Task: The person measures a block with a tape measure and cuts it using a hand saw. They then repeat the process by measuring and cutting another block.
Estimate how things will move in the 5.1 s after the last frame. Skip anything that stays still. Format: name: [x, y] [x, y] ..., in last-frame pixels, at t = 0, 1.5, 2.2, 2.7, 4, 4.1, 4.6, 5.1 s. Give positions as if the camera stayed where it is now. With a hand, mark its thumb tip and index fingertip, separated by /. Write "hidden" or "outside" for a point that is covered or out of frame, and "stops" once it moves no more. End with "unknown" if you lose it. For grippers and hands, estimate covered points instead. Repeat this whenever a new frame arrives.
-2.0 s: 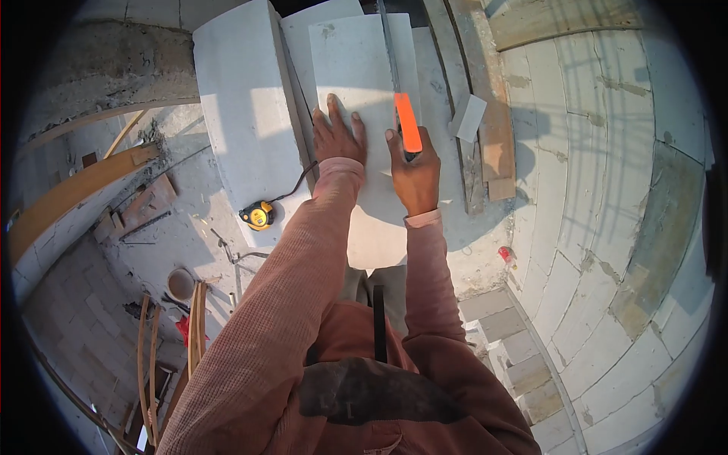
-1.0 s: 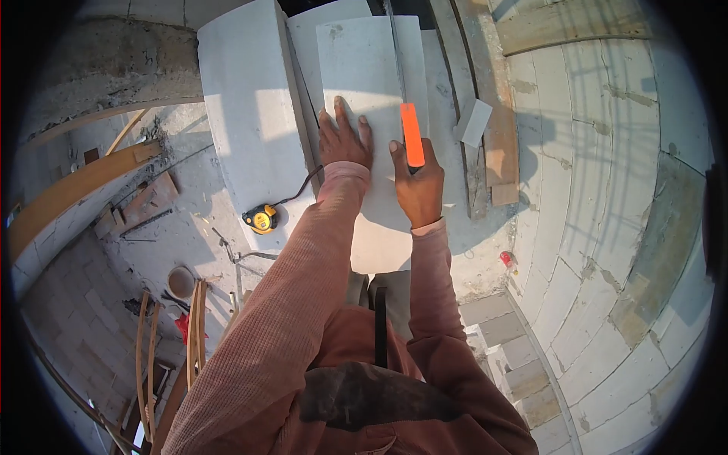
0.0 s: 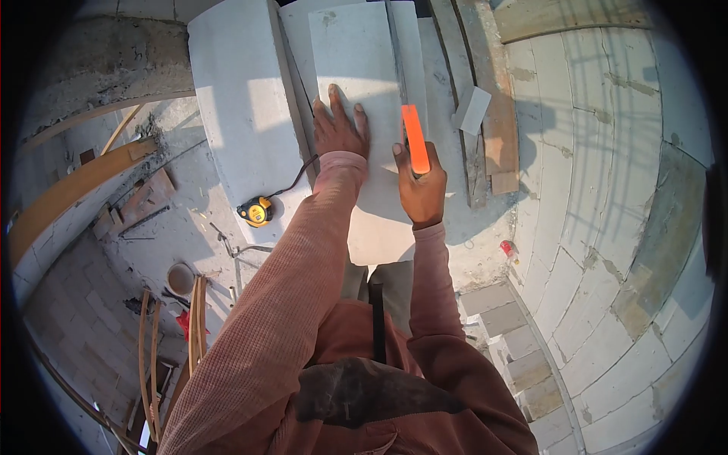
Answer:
hand saw with orange handle: [404, 93] [409, 148] [338, 87] [289, 135] [247, 137] stops
yellow and black tape measure: [256, 210] [256, 210] [256, 210] [256, 210] [239, 229] [223, 234] [219, 291] [404, 300]
left hand: [357, 109]/[331, 88] [357, 111]/[331, 91] [339, 122]/[328, 104] outside [419, 324]/[381, 322] [409, 327]/[376, 323] [367, 336]/[343, 332] [388, 315]/[388, 288]
right hand: [398, 151]/[410, 156] [402, 218]/[413, 219] [325, 175]/[350, 170] [287, 245]/[287, 213] [253, 238]/[224, 220] [237, 248]/[206, 226] [247, 302]/[195, 283] [418, 323]/[386, 290]

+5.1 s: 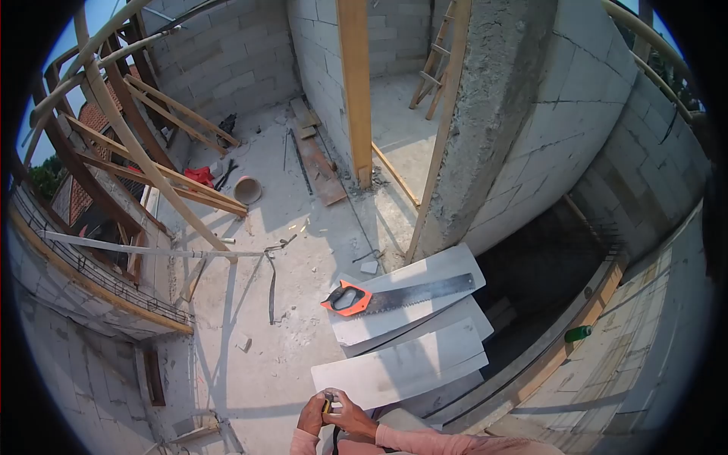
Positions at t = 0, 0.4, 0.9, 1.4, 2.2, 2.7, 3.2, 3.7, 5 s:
yellow and black tape measure: [329, 403] [324, 414] [318, 426] [320, 412] stops
left hand: [318, 395]/[329, 393] [351, 423]/[347, 407] [319, 427]/[319, 429] [323, 414]/[321, 414] stops
right hand: [320, 413]/[327, 392] [358, 411]/[352, 411] [401, 404]/[403, 400] [406, 395]/[407, 388] [425, 391]/[426, 387] [429, 388]/[430, 384] [428, 387]/[430, 384] [425, 391]/[425, 387] [419, 393]/[418, 389]

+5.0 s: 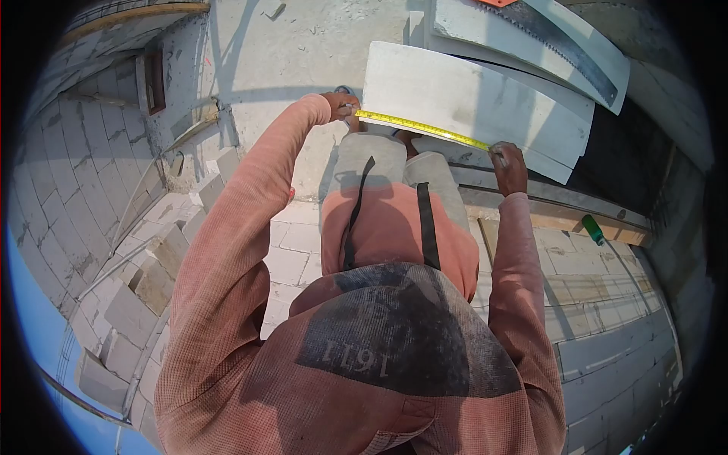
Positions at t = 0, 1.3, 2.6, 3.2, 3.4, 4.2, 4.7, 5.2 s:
hand saw with orange handle: [551, 34] [551, 34] [541, 25] [576, 181] [541, 246] [519, 167] [527, 163] [524, 159]
yellow and black tape measure: [351, 110] [352, 108] [199, 48] outside outside stops
left hand: [354, 112]/[353, 112] [354, 111]/[350, 113] [221, 30]/[227, 22] [496, 0]/outside [501, 5]/outside [497, 107]/[522, 99] stops
right hand: [493, 155]/[496, 150] [500, 147]/[498, 144] outside [506, 152]/[520, 176] [481, 217]/[474, 224] [456, 133]/[437, 138] [487, 130]/[474, 134] [488, 132]/[473, 134]

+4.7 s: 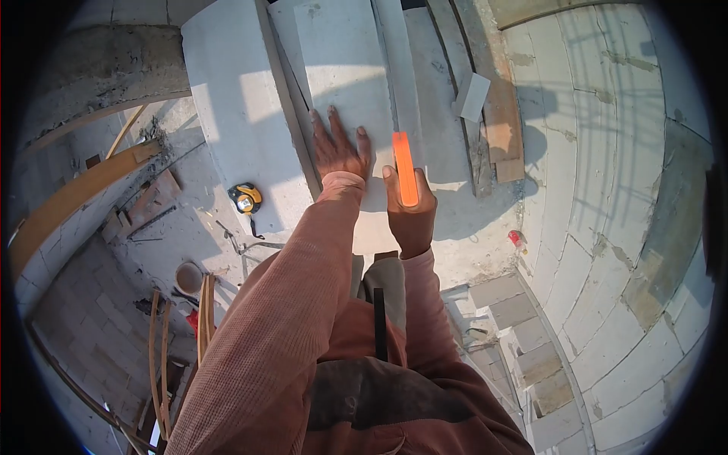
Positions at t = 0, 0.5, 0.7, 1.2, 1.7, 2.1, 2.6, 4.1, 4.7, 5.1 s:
hand saw with orange handle: [396, 114] [395, 113] [402, 154] [401, 144] [405, 164] [393, 68] [386, 38] [386, 43] [385, 42] [394, 100]
right hand: [386, 173]/[397, 181] [388, 164]/[399, 176] [399, 214]/[405, 222] [394, 201]/[403, 208] [397, 231]/[407, 240] [383, 113]/[399, 125] [377, 59]/[389, 79] [379, 72]/[390, 87] [377, 68]/[392, 83] [387, 151]/[395, 161]

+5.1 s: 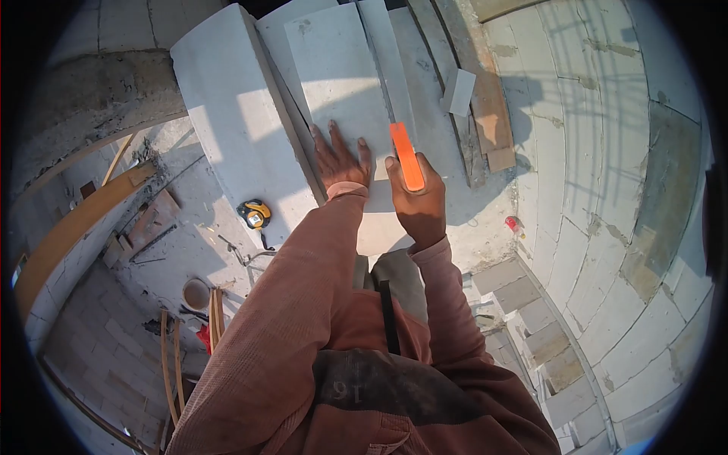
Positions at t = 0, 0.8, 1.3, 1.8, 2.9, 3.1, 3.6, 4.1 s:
hand saw with orange handle: [391, 111] [397, 131] [392, 116] [390, 111] [398, 144] [402, 177] [408, 203] [399, 147]
right hand: [391, 163]/[398, 171] [394, 182]/[404, 189] [389, 160]/[399, 170] [387, 156]/[396, 164] [395, 193]/[403, 200] [401, 230]/[407, 235] [406, 255]/[413, 260] [397, 229]/[413, 202]

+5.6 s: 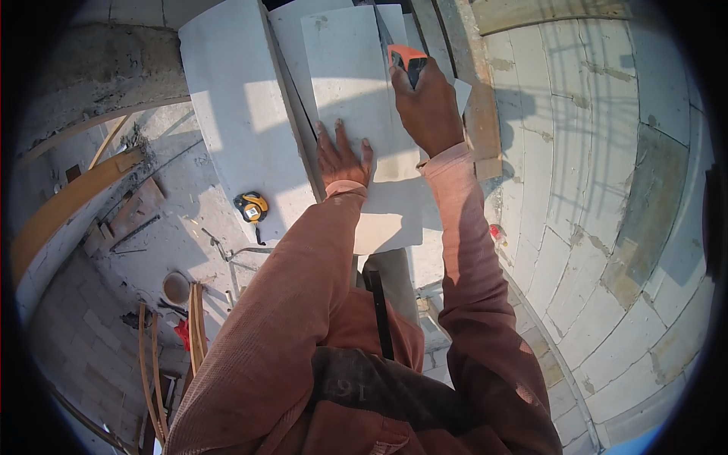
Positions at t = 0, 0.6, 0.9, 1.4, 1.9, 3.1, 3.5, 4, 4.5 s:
hand saw with orange handle: [392, 45] [389, 45] [407, 118] [398, 87] [397, 67] [401, 140] [400, 115] [401, 115] [398, 124]
right hand: [395, 71]/[415, 74] [396, 77]/[412, 80] [412, 189]/[425, 176] [393, 142]/[408, 137] [395, 103]/[409, 102] [392, 191]/[398, 191] [390, 166]/[395, 168] [390, 162]/[397, 165] [386, 173]/[393, 175]

